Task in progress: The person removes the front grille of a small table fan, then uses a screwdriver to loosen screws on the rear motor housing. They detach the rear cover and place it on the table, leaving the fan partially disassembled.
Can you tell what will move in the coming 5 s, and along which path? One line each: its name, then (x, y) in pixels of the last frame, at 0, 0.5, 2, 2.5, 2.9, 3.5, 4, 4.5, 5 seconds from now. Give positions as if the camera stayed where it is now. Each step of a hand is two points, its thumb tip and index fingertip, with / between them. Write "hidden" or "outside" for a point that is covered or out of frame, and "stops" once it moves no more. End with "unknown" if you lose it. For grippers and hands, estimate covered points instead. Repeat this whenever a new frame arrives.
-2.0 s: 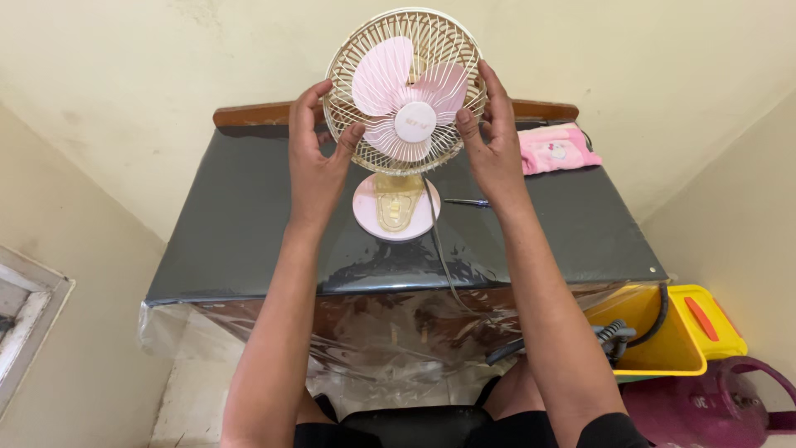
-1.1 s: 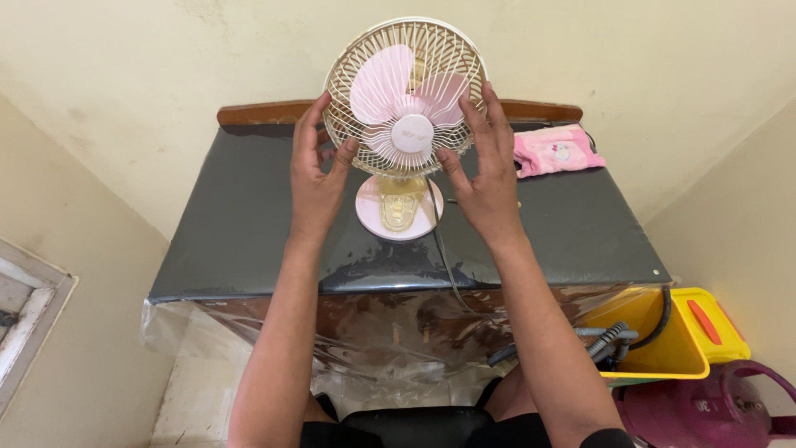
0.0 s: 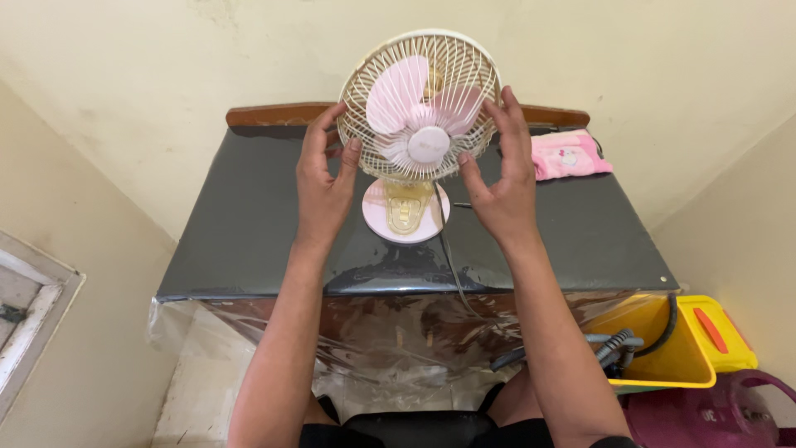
small pink and cream table fan: (417, 134) (410, 153) (411, 154) (405, 154) (404, 154) (402, 160) (393, 159) (362, 168) (362, 176)
white wire front fan grille: (423, 122) (415, 162) (415, 175) (405, 174) (406, 177) (405, 183) (388, 174) (308, 178) (309, 189)
left hand: (360, 139)/(342, 104) (357, 187)/(331, 161) (350, 190)/(333, 163) (338, 171)/(330, 143) (401, 226)/(341, 169) (412, 222)/(342, 160) (385, 214)/(310, 129) (296, 202)/(244, 98) (283, 203)/(264, 104)
right hand: (464, 155)/(487, 100) (447, 190)/(462, 153) (448, 206)/(458, 179) (450, 210)/(491, 163) (457, 189)/(453, 166) (424, 197)/(421, 167) (415, 191)/(422, 152) (408, 209)/(423, 184) (409, 216)/(429, 191)

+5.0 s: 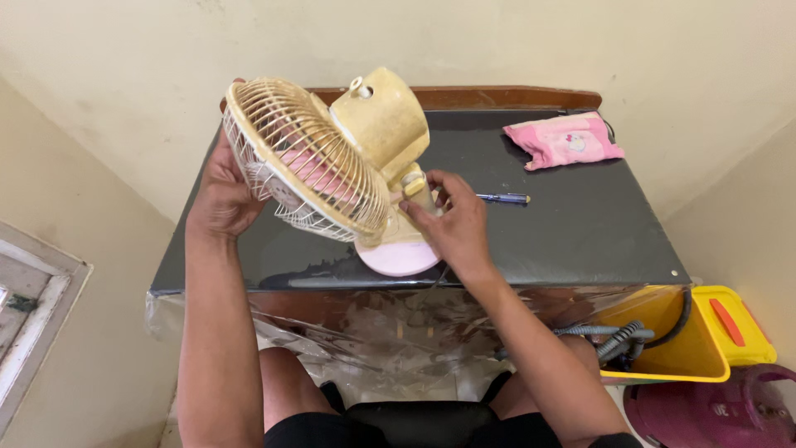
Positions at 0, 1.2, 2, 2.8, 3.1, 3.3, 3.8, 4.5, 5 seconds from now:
small pink and cream table fan: (352, 165) (370, 154) (382, 161) (385, 166) (388, 170) (382, 168) (383, 158) (412, 158) (410, 160)
white wire front fan grille: (296, 180) (320, 153) (345, 158) (355, 164) (360, 170) (347, 164) (362, 151) (408, 169) (410, 180)
left hand: (268, 196)/(245, 90) (294, 170)/(264, 88) (323, 188)/(271, 92) (332, 200)/(281, 95) (336, 205)/(287, 100) (327, 195)/(281, 101) (352, 189)/(282, 95) (413, 209)/(356, 129) (394, 212)/(352, 149)
right hand: (403, 206)/(425, 179) (416, 198)/(436, 176) (428, 197)/(440, 167) (434, 203)/(440, 169) (433, 206)/(443, 175) (434, 205)/(444, 176) (425, 199)/(428, 178) (420, 195)/(423, 159) (495, 190)/(497, 168)

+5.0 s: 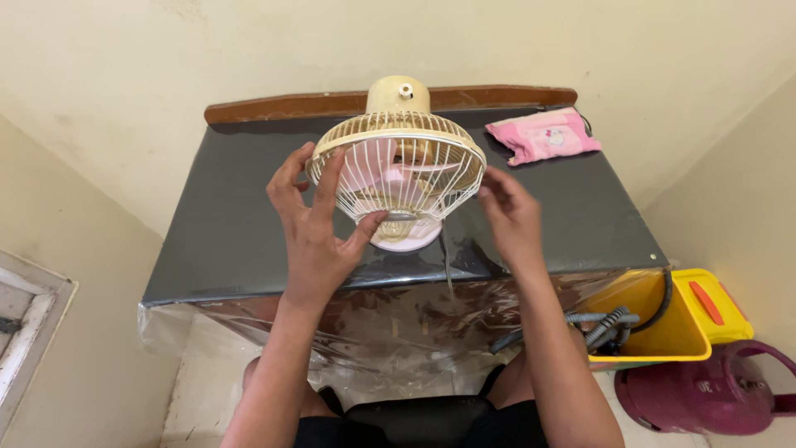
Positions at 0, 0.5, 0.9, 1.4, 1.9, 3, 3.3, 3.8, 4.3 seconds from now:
white wire front fan grille: (399, 180) (398, 191) (399, 189) (399, 192) (401, 186) (412, 168) (410, 169) (412, 177) (411, 179)
left hand: (385, 213)/(341, 153) (382, 228)/(341, 176) (365, 225)/(323, 183) (340, 184)/(333, 159) (353, 161)/(346, 145) (369, 132)/(364, 119) (368, 137)/(363, 124) (366, 146)/(364, 132) (365, 160)/(360, 136)
right hand: (481, 188)/(482, 166) (464, 221)/(473, 200) (468, 202)/(478, 184) (436, 193)/(449, 175) (427, 175)/(449, 154) (431, 155)/(465, 119) (435, 159)/(467, 124) (436, 170)/(466, 133) (435, 171)/(467, 133)

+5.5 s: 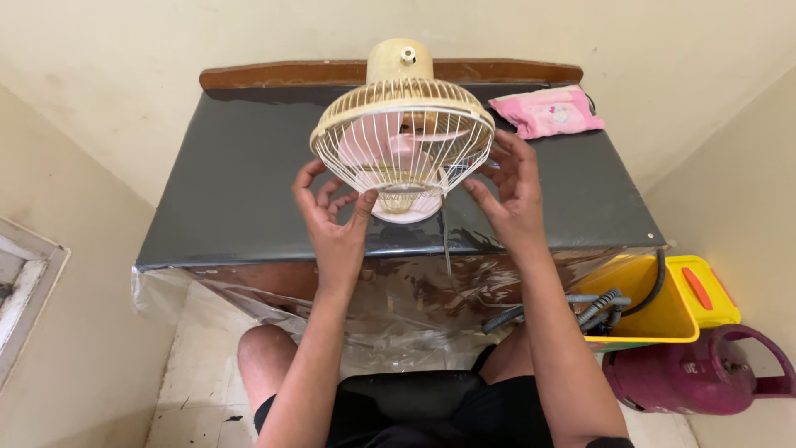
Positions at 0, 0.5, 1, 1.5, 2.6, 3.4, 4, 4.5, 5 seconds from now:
small pink and cream table fan: (403, 129) (407, 107) (414, 95) (418, 96) (417, 95) (419, 92) (421, 84) stops
white wire front fan grille: (403, 154) (408, 100) (421, 72) (433, 72) stops
left hand: (373, 192)/(321, 160) (381, 147)/(316, 105) (387, 108)/(338, 57) (395, 115)/(349, 65) (392, 137)/(340, 78) (378, 138)/(341, 85) (378, 138)/(344, 86) stops
right hand: (464, 181)/(497, 129) (468, 140)/(505, 91) (482, 101)/(514, 61) (493, 92)/(517, 54) (459, 140)/(488, 108) (458, 140)/(484, 119) (458, 141)/(484, 119) (459, 138)/(482, 117) (462, 134)/(485, 113)

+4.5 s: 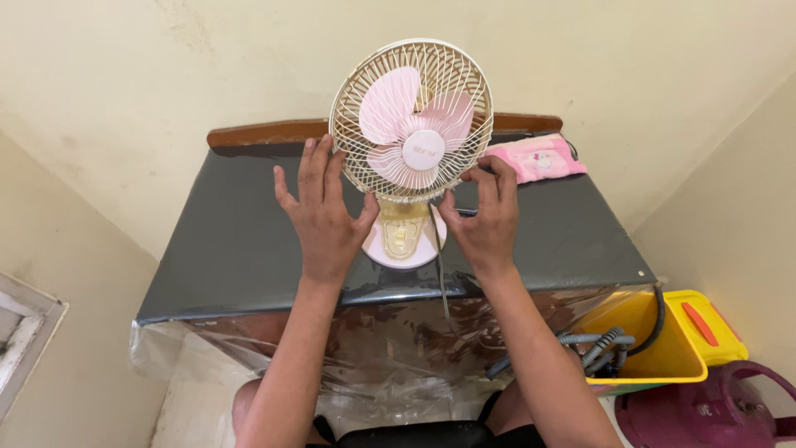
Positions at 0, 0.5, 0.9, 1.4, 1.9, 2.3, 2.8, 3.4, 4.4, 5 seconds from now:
white wire front fan grille: (417, 132) (421, 132) (425, 136) (426, 137) (425, 142) (425, 141) (430, 143) (417, 175) (295, 242) (268, 237)
left hand: (369, 192)/(342, 152) (374, 194)/(345, 154) (380, 199)/(349, 158) (365, 199)/(348, 159) (368, 199)/(348, 165) (367, 198)/(349, 164) (370, 208)/(355, 172) (381, 253)/(335, 211) (273, 315)/(222, 287) (243, 286)/(208, 266)
right hand: (449, 191)/(468, 172) (452, 188)/(471, 169) (455, 193)/(474, 174) (455, 193)/(475, 172) (456, 193)/(477, 172) (458, 197)/(477, 177) (462, 205)/(480, 185) (458, 240)/(477, 222) (353, 293)/(363, 268) (311, 272)/(316, 247)

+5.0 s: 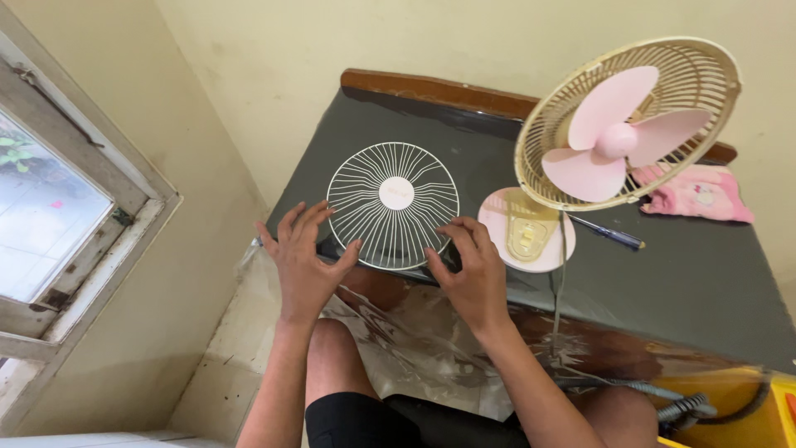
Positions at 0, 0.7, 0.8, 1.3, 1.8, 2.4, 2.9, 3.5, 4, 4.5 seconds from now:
white wire front fan grille: (394, 203) (376, 158) (378, 156) (377, 155) (380, 147) stops
left hand: (358, 244)/(332, 214) (343, 191)/(320, 163) (346, 188)/(323, 163) (349, 186)/(327, 165) (350, 171)/(329, 151) (357, 180)/(327, 143) (359, 180)/(330, 140) (392, 201)/(370, 159) (435, 244)/(422, 200) (488, 275)/(481, 232)
right hand: (429, 252)/(443, 230) (408, 194)/(419, 175) (408, 190)/(420, 169) (409, 179)/(420, 160) (411, 174)/(418, 154) (409, 179)/(418, 148) (407, 182)/(416, 148) (416, 195)/(421, 165) (464, 272)/(472, 238) (539, 303)/(550, 270)

